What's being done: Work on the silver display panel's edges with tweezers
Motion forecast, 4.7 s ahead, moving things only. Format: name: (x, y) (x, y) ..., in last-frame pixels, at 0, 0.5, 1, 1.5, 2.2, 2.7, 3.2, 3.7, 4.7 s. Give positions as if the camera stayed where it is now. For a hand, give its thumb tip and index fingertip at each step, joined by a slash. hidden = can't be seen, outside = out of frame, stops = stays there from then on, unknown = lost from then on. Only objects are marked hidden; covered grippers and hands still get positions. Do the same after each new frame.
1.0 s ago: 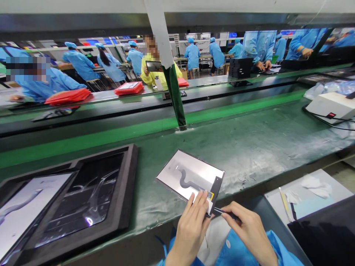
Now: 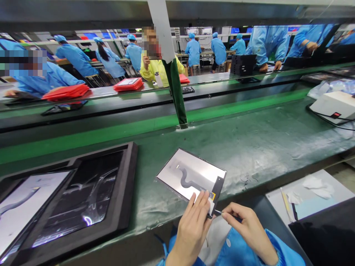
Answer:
metal tweezers: (227, 215) (228, 214) (227, 215) (230, 218) (228, 221) (226, 224) (224, 224) (223, 223) (231, 223)
left hand: (210, 213)/(212, 203) (210, 213)/(212, 203) (210, 213)/(212, 203) (203, 212)/(212, 202) (213, 212)/(214, 200) (212, 212)/(213, 199) (211, 212)/(214, 199) (211, 213)/(214, 199) (200, 214)/(209, 205)
right hand: (222, 212)/(224, 221) (223, 212)/(222, 216) (222, 211)/(224, 221) (227, 213)/(218, 213) (231, 211)/(221, 206) (229, 214)/(220, 207) (227, 215)/(220, 208) (228, 214)/(220, 207) (223, 209)/(215, 209)

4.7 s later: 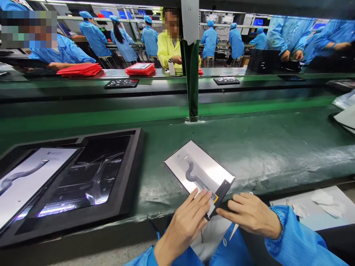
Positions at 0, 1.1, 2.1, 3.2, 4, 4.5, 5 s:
metal tweezers: (235, 228) (233, 235) (233, 236) (227, 221) (226, 219) (224, 220) (225, 222)
right hand: (229, 212)/(218, 210) (226, 218)/(217, 212) (228, 219)/(218, 211) (227, 224)/(225, 227) (226, 222)/(224, 226) (221, 218)/(228, 228) (222, 221)/(228, 229)

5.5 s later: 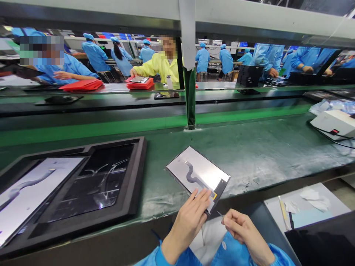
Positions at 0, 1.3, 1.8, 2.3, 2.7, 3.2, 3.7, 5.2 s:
metal tweezers: (225, 218) (233, 222) (227, 217) (225, 216) (225, 219) (229, 222) (232, 222) (240, 218)
right hand: (222, 215)/(228, 227) (233, 217)/(235, 231) (222, 218)/(222, 220) (220, 214)/(221, 221) (222, 218)/(227, 228) (226, 221)/(231, 232) (229, 220)/(233, 232) (240, 217)/(241, 231)

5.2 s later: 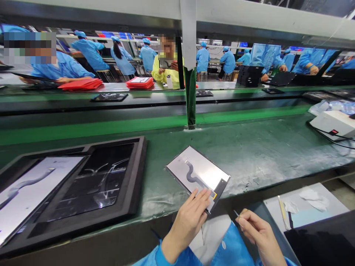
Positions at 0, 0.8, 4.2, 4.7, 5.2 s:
metal tweezers: (240, 217) (242, 212) (225, 203) (228, 208) (237, 211)
left hand: (202, 207)/(212, 200) (207, 205)/(217, 196) (215, 191)/(218, 192) (214, 198)/(221, 192) (224, 196)/(228, 190)
right hand: (239, 216)/(241, 230) (243, 213)/(244, 225) (222, 204)/(221, 209) (232, 207)/(228, 213) (240, 205)/(232, 214)

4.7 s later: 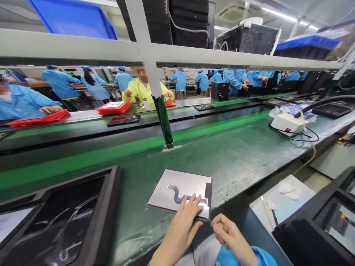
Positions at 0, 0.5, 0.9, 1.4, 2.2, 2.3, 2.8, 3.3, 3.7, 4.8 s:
silver display panel: (181, 194) (185, 194) (187, 194) (182, 201) (180, 204) stops
metal tweezers: (212, 224) (222, 225) (222, 222) (222, 216) (222, 220) (223, 222) (224, 223) (224, 224) (221, 216) (225, 225)
left hand: (197, 218)/(204, 208) (207, 212)/(211, 204) (199, 216)/(198, 197) (192, 223)/(188, 202) (219, 210)/(224, 211) (221, 210)/(225, 209) (220, 211)/(223, 211) (220, 212)/(226, 215) (189, 228)/(190, 212) (186, 229)/(190, 214)
right hand: (214, 222)/(214, 230) (222, 217)/(218, 229) (223, 216)/(219, 228) (223, 213)/(221, 225) (222, 211)/(218, 224) (223, 210)/(218, 224) (225, 215)/(224, 230) (223, 218)/(223, 233) (221, 216)/(220, 226) (225, 217)/(220, 227)

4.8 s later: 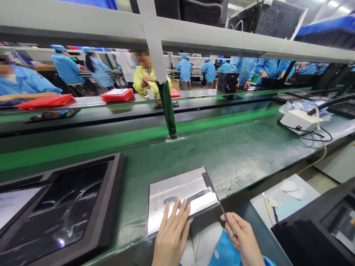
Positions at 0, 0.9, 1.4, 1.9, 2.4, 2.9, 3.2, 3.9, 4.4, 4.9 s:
metal tweezers: (226, 218) (234, 216) (240, 215) (246, 213) (253, 208) (260, 204) (264, 202) (266, 200) (234, 188) (214, 215)
left hand: (187, 219)/(191, 205) (186, 218)/(191, 206) (187, 218)/(191, 206) (186, 218)/(190, 206) (185, 218)/(190, 206) (184, 218)/(191, 205) (184, 218)/(191, 207) (188, 218)/(191, 206) (205, 201)/(208, 206) (202, 199)/(206, 208)
right hand: (227, 211)/(220, 220) (235, 210)/(228, 218) (241, 208)/(232, 215) (246, 206)/(239, 212) (252, 203)/(245, 206) (260, 199)/(252, 201) (264, 197)/(256, 199) (266, 194)/(257, 196) (235, 182)/(227, 189) (214, 214)/(214, 224)

